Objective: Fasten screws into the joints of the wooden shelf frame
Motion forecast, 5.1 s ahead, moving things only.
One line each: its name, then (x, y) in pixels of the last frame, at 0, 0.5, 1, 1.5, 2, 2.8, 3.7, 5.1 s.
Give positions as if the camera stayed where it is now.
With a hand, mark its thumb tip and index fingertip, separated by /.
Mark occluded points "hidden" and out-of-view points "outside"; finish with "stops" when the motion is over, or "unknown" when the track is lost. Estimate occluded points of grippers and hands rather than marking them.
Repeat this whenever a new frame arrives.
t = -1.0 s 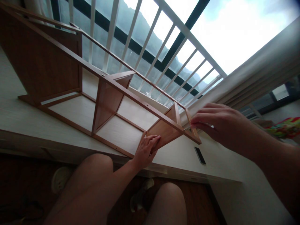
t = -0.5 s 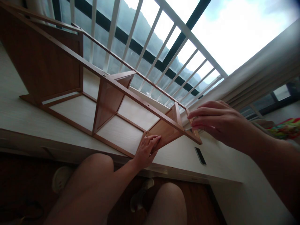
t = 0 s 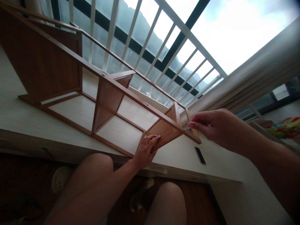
right hand: (186, 124)/(195, 131) (194, 126)/(194, 129) (193, 126)/(192, 129) (194, 128)/(192, 130) (187, 123)/(195, 131) (195, 126)/(197, 132) (191, 125)/(196, 131) (192, 126)/(193, 131)

